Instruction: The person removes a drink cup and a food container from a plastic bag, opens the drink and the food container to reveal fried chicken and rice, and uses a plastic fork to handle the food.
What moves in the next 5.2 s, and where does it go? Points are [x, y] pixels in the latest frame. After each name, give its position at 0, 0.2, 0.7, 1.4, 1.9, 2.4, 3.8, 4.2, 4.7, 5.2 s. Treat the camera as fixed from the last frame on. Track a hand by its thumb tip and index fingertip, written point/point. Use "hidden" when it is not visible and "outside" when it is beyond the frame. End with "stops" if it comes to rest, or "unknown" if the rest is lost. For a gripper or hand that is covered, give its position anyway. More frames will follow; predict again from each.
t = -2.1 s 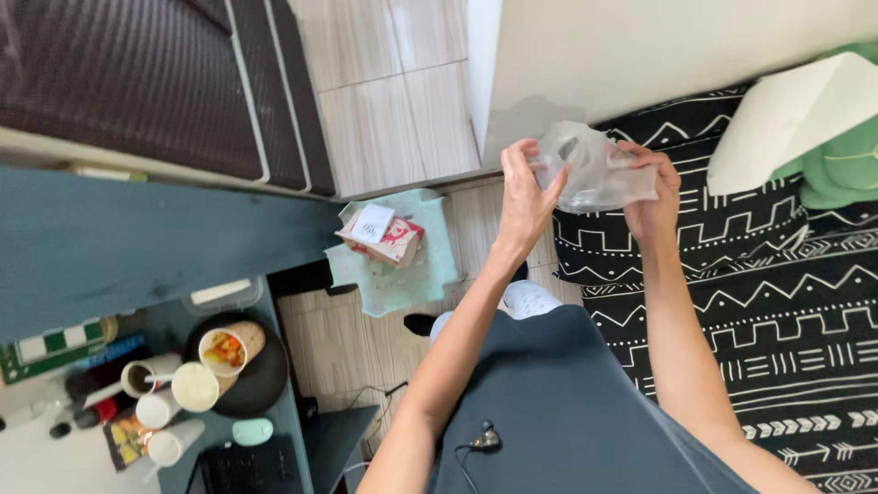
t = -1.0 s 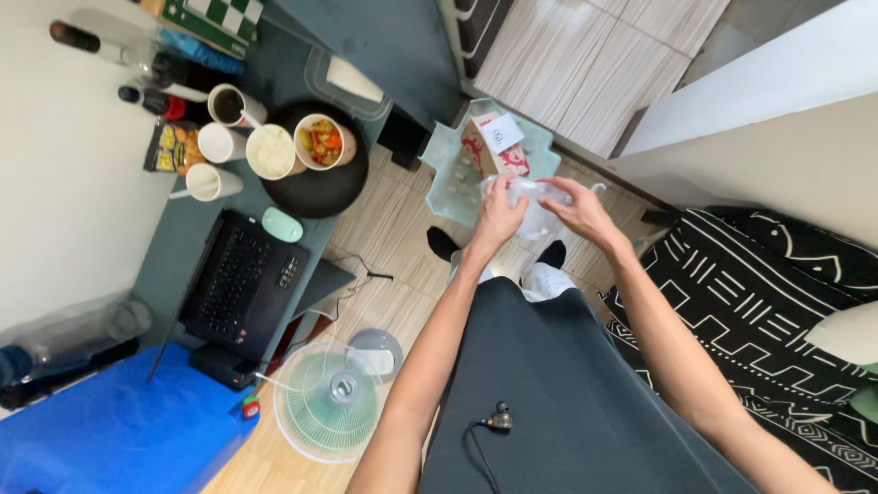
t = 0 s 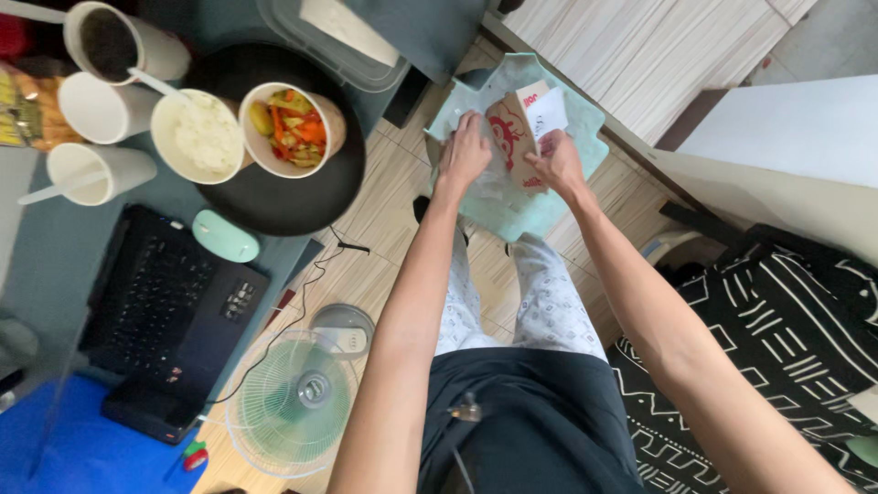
clear plastic bag: [473, 144] [460, 144] [463, 137] [464, 129] stops
white paper receipt: [547, 114] [546, 112] [545, 111] [556, 117] [560, 125] [564, 129] [566, 121] [564, 126] [560, 132] [560, 125]
left hand: [483, 140]/[479, 114] [485, 134]/[475, 117] [491, 134]/[473, 112] [547, 180]/[534, 175] [531, 179]/[524, 173] [530, 176]/[523, 164] [534, 91]/[536, 84] [520, 92]/[528, 86] [524, 100]/[523, 93] [525, 96]/[526, 93]
right hand: [525, 155]/[542, 146] [524, 153]/[542, 152] [524, 153]/[536, 160] [532, 149]/[547, 155] [528, 172]/[537, 178] [542, 155]/[549, 168] [545, 82]/[549, 85] [538, 98]/[539, 94] [533, 102]/[534, 96] [541, 91]/[541, 87]

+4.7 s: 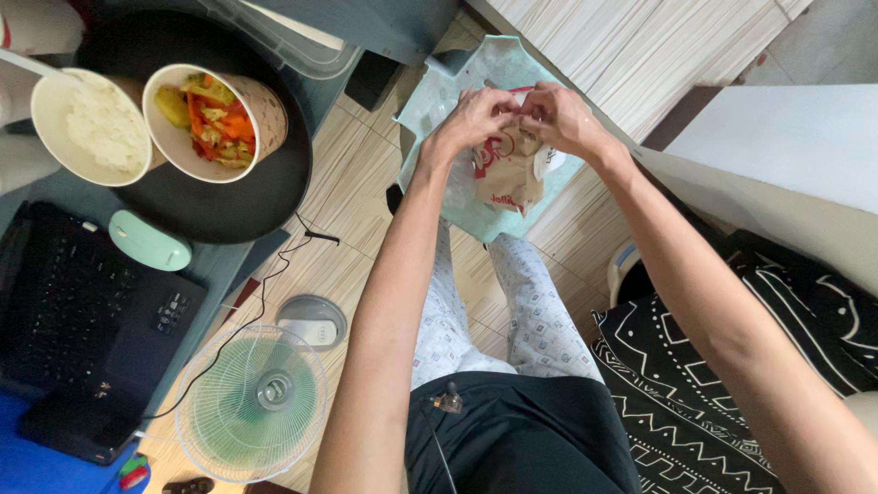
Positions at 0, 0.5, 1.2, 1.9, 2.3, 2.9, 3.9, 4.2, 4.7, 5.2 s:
brown Jollibee paper bag: [509, 159] [510, 157] [513, 149] [515, 146] [520, 141] [517, 141] [527, 156] [524, 155] stops
white paper receipt: [551, 158] [551, 152] [550, 142] [608, 167] [558, 168] [527, 93] [593, 175] [571, 182] [561, 184] [552, 222]
left hand: [515, 118]/[514, 109] [516, 115]/[517, 110] [517, 117]/[523, 98] [518, 120]/[530, 110] [513, 109]/[529, 72] [522, 152]/[516, 149] [535, 129]/[547, 119] [530, 136]/[541, 125] [537, 134]/[551, 125] [519, 120]/[537, 112]
right hand: [524, 124]/[525, 117] [533, 115]/[533, 110] [529, 119]/[533, 89] [544, 138]/[543, 127] [549, 138]/[550, 133] [543, 152]/[564, 129] [569, 162]/[564, 146] [558, 162]/[549, 148] [553, 167]/[550, 141] [547, 187]/[542, 176]

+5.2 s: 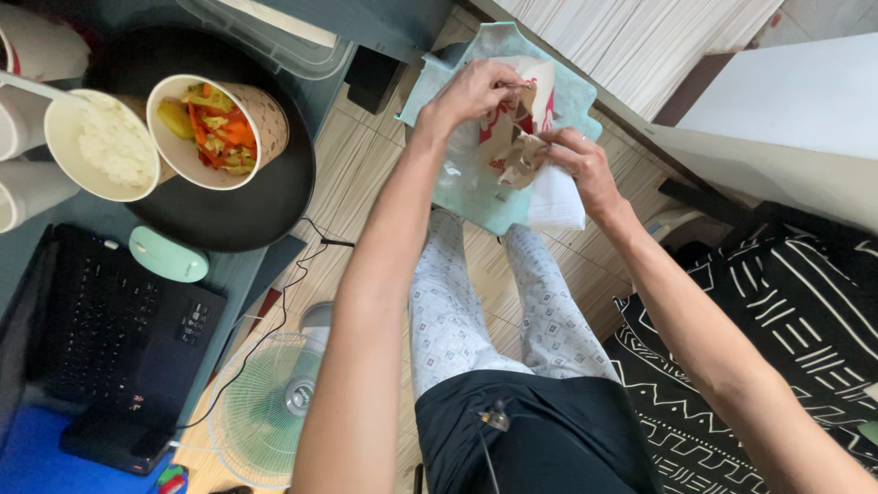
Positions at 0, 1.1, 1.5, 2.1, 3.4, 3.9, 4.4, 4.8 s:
clear plastic bag: [460, 162] [460, 162] [460, 162] [460, 162] [460, 162] [460, 162] [460, 162] [408, 144]
brown Jollibee paper bag: [517, 123] [519, 115] [525, 119] [521, 121] [516, 123] [504, 136] stops
white paper receipt: [556, 196] [607, 207] [619, 175] [635, 118] [591, 122] [440, 186] [477, 185] [472, 191]
left hand: [510, 95]/[528, 84] [529, 143]/[552, 140] [549, 157]/[550, 149] [545, 177]/[549, 169] [508, 182]/[513, 176] [433, 180]/[428, 164] [444, 189]/[405, 160] [422, 164]/[414, 170]
right hand: [547, 161]/[540, 149] [548, 183]/[543, 169] [568, 167]/[569, 155] [555, 173]/[560, 163] [562, 225]/[547, 228] [452, 212]/[471, 150] [472, 203]/[470, 202] [464, 210]/[471, 179]

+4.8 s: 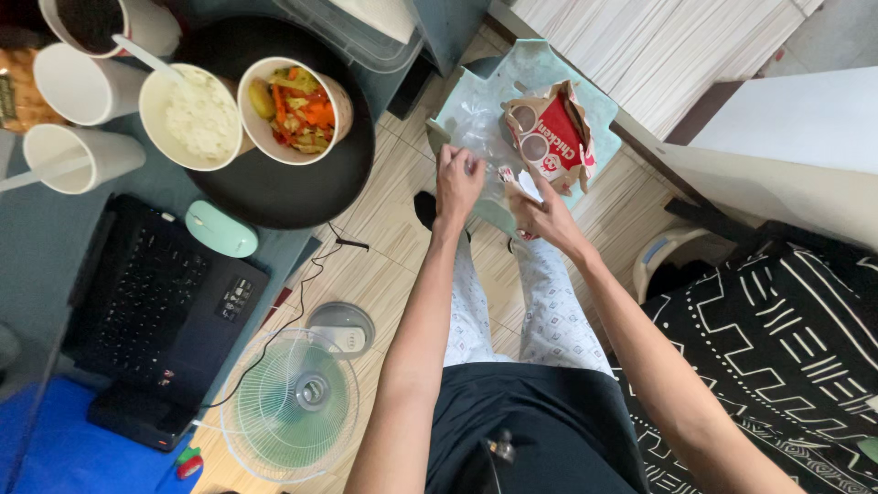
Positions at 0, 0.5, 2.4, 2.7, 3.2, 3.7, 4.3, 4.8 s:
clear plastic bag: [476, 134] [486, 180] [488, 150] [503, 169] [489, 156] [499, 173] stops
brown Jollibee paper bag: [551, 137] [551, 137] [551, 137] [551, 137] [551, 137] [565, 145] stops
small lidded gravy cup: [534, 147] [534, 147] [345, 210] [296, 197] [244, 194] stops
left hand: [477, 158]/[467, 164] [503, 181]/[504, 172] [489, 190]/[482, 179] [517, 191]/[512, 195] [497, 177]/[489, 176] [534, 125]/[501, 114] [548, 144]/[546, 122] [549, 141]/[525, 118]
right hand: [516, 204]/[522, 176] [499, 183]/[500, 180] [359, 218]/[362, 212] [304, 207]/[306, 206] [486, 168]/[473, 166] [563, 150]/[577, 126] [553, 152]/[576, 110] [554, 159]/[561, 142]

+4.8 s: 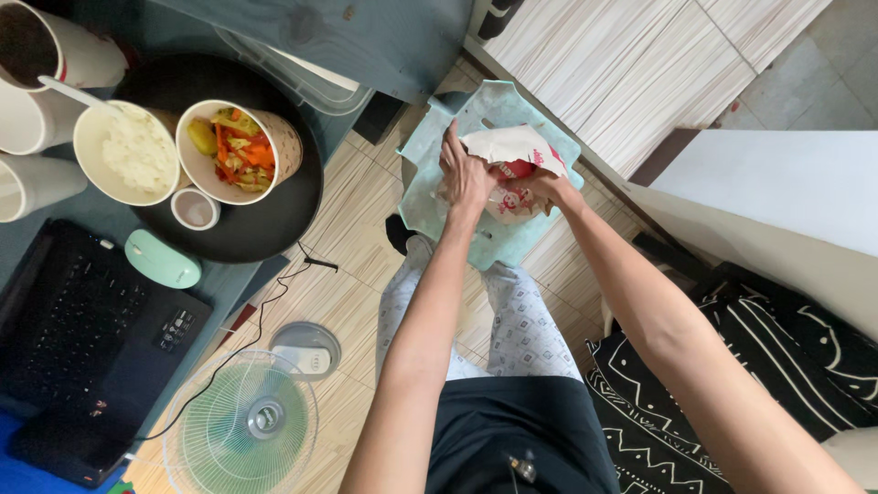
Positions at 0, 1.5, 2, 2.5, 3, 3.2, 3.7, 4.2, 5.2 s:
brown Jollibee paper bag: [513, 173] [510, 199] stops
red and white Chickenjoy box: [514, 167] [628, 202] [616, 212] [493, 279] outside outside outside hidden hidden
left hand: [499, 172]/[477, 148] [519, 199]/[510, 170] [519, 196]/[512, 162] [396, 262]/[461, 228] [136, 478]/[199, 440] outside outside outside outside
right hand: [504, 189]/[514, 173] [634, 223]/[635, 193] [625, 234]/[619, 205] [512, 328]/[516, 272] outside outside unknown

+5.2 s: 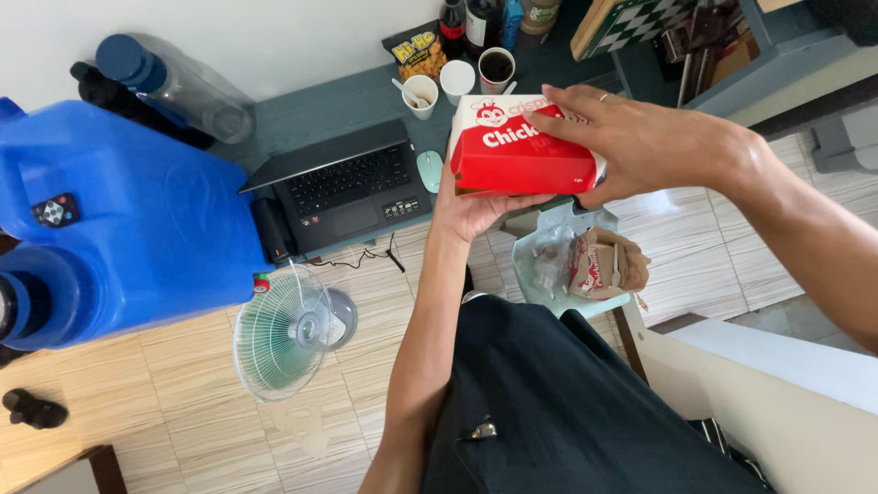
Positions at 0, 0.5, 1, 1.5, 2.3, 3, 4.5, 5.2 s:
red and white Chickenjoy box: [525, 144] [538, 161] [545, 152] [554, 155] [554, 158] [593, 210] [534, 319] [550, 308]
left hand: [455, 131]/[517, 126] [458, 121]/[527, 118] [463, 113]/[545, 113] [473, 115]/[551, 114] [506, 111]/[561, 115] [553, 149]/[601, 170] [528, 282]/[542, 259] [560, 283]/[570, 275]
right hand: [587, 203]/[531, 112] [605, 228]/[548, 129] [622, 162]/[575, 71] [634, 152]/[586, 89] [557, 225]/[540, 151] [665, 212]/[662, 191] [540, 333]/[542, 331] [561, 326]/[551, 331]

